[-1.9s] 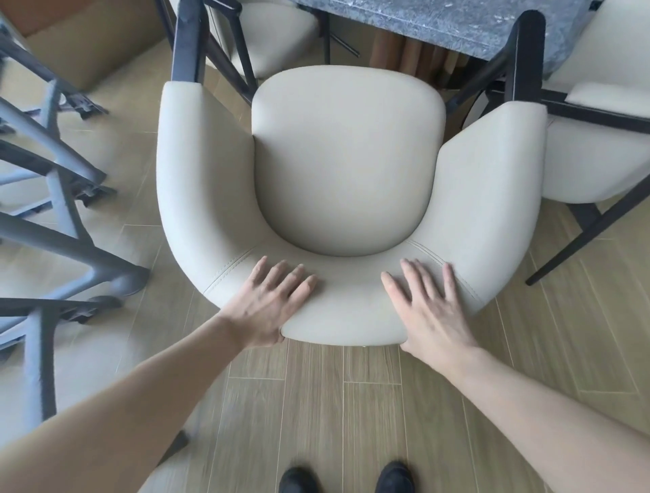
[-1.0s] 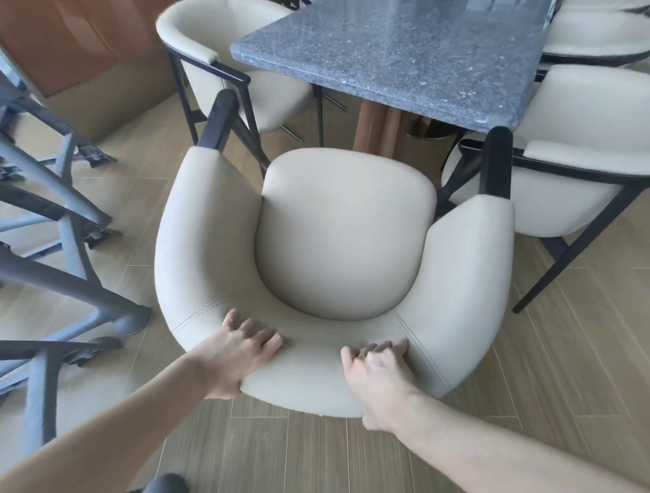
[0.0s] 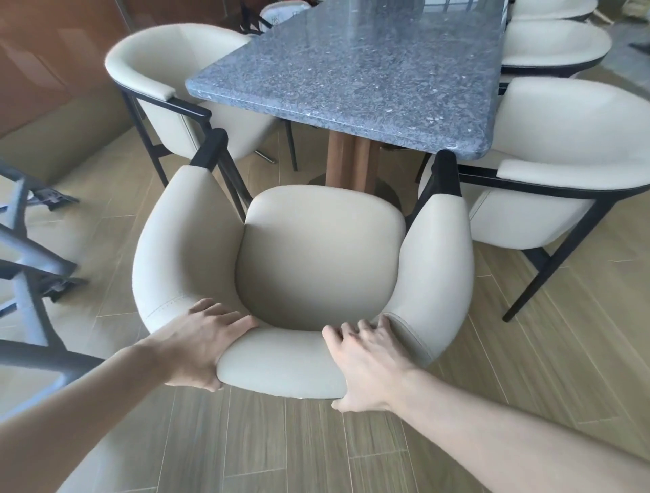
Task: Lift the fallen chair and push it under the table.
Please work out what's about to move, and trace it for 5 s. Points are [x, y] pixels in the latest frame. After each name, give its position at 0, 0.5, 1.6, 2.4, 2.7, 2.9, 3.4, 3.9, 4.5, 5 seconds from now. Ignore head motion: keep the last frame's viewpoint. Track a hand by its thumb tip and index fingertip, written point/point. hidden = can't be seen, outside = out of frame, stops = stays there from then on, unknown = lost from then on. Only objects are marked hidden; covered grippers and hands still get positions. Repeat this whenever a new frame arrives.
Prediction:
cream armchair with black frame: [313, 280] [297, 268] [290, 260] [268, 258] [270, 263] [272, 264] [273, 261] [273, 231] [279, 214] [291, 203]
left hand: [224, 384]/[254, 330] [193, 334]/[220, 293] [267, 258]/[280, 243] [181, 320]/[232, 284] [184, 327]/[234, 274] [174, 319]/[231, 275] [170, 305]/[227, 266] [168, 262]/[220, 228] [172, 231]/[223, 196] [181, 214]/[227, 190]
right hand: [340, 395]/[338, 336] [295, 355]/[302, 306] [261, 284]/[289, 298] [238, 354]/[258, 291] [259, 363]/[267, 289] [287, 367]/[291, 290] [278, 356]/[292, 306] [270, 302]/[278, 264] [263, 265]/[269, 228] [271, 248]/[281, 214]

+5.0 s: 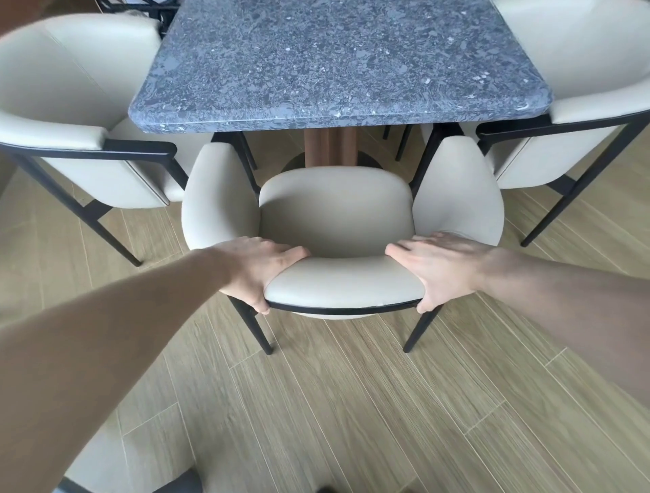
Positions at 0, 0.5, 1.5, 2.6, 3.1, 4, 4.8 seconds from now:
cream armchair with black frame: [338, 226] [340, 221] [347, 216] [347, 216] [347, 216] hidden hidden
left hand: [266, 313]/[306, 255] [270, 306]/[309, 249] [319, 235]/[308, 184] unknown
right hand: [423, 313]/[408, 264] [423, 296]/[398, 246] [379, 252]/[396, 208] unknown

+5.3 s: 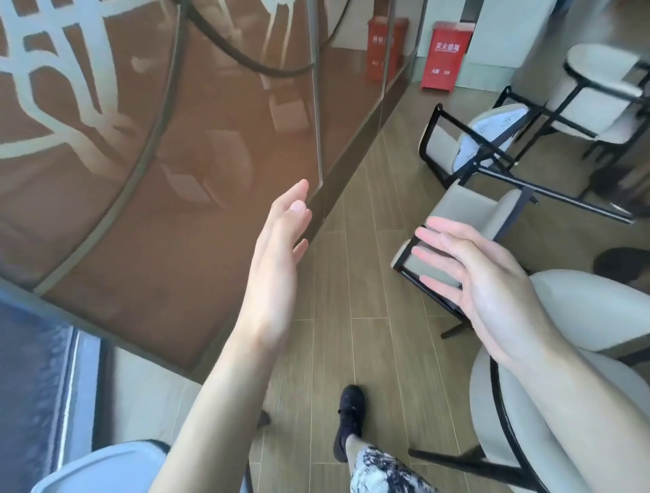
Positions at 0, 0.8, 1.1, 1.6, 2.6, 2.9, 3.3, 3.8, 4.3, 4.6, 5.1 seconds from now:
left hand: [297, 208]/[311, 177] [363, 48]/[372, 41] [357, 32]/[368, 27] [360, 9]/[373, 7] outside [509, 7]/[524, 10] [532, 21]/[548, 24] [541, 44]/[551, 54] [527, 79]/[536, 90] [516, 100]/[524, 109] [493, 135]/[497, 147]
right hand: [446, 238]/[426, 218] [428, 83]/[421, 79] [410, 65]/[406, 61] [397, 40]/[394, 35] [508, 21]/[507, 18] [528, 32]/[528, 28] [538, 50]/[540, 47] [532, 64]/[538, 62] [509, 102]/[515, 100] [502, 120]/[507, 119] [481, 153]/[484, 153]

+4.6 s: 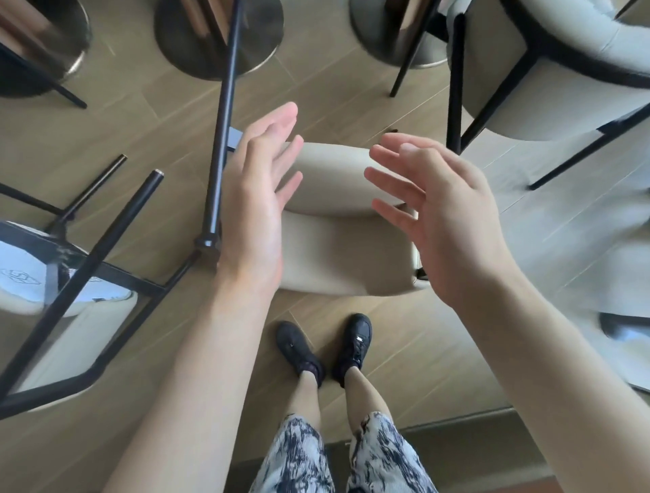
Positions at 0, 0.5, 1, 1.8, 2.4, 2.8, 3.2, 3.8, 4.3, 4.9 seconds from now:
cream armchair with black frame: [335, 215] [335, 215] [335, 215] [335, 215] [326, 225] [327, 196] [331, 164] [328, 156] [326, 162] [329, 172]
left hand: [277, 129]/[297, 102] [283, 201]/[302, 184] [287, 231]/[300, 225] [304, 274]/[308, 285] [305, 276]/[303, 278] [303, 260]/[300, 269] [302, 230]/[298, 246] [298, 217]/[298, 232] [308, 251]/[326, 231] [297, 269]/[319, 234]
right hand: [404, 152]/[379, 141] [364, 211]/[353, 205] [336, 231]/[330, 231] [349, 275]/[344, 289] [353, 275]/[350, 282] [355, 261]/[353, 276] [344, 277]/[354, 266] [361, 254]/[334, 223] [360, 257]/[336, 227] [362, 273]/[340, 240]

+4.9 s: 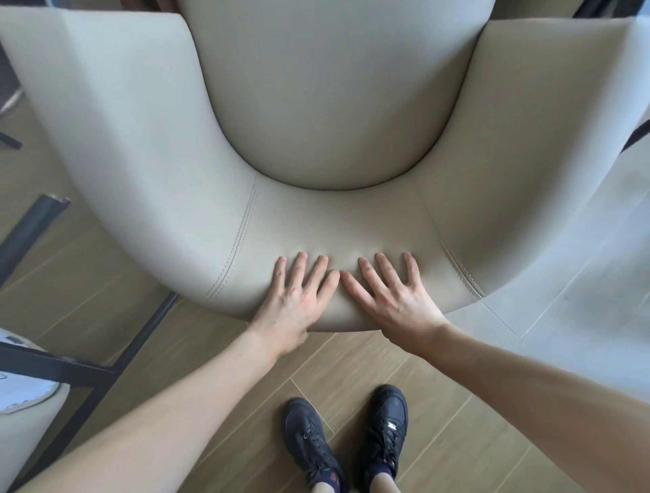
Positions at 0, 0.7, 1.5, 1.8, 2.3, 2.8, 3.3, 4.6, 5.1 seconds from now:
cream armchair with black frame: [335, 158] hidden hidden hidden outside outside outside [298, 11] [319, 84]
left hand: [295, 330]/[326, 269] [315, 378]/[351, 293] [288, 323]/[328, 216] [249, 320]/[297, 190] [213, 216]/[227, 90] [204, 194]/[205, 76] [33, 9]/[35, 84] [80, 297]/[78, 290] [58, 300]/[60, 315]
right hand: [403, 325]/[360, 274] [451, 361]/[380, 292] [448, 313]/[356, 204] [436, 301]/[342, 182] [363, 202]/[302, 74] outside outside [632, 86]/outside outside

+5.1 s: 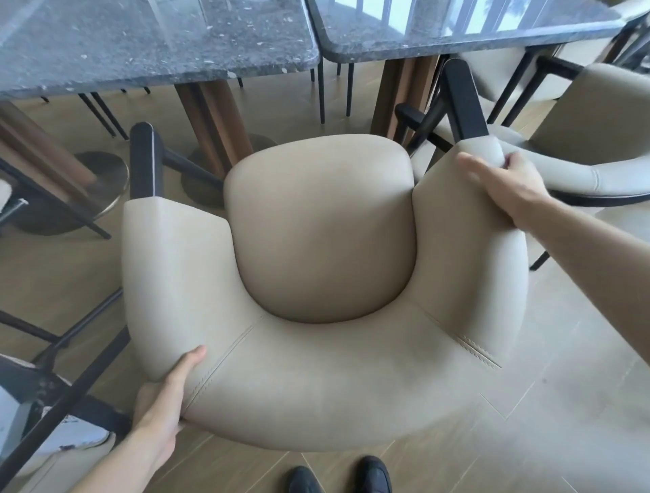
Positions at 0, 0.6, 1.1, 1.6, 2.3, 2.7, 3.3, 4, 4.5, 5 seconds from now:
cream armchair with black frame: [323, 276] hidden hidden hidden hidden hidden [296, 261] [293, 252] [292, 242] [270, 199]

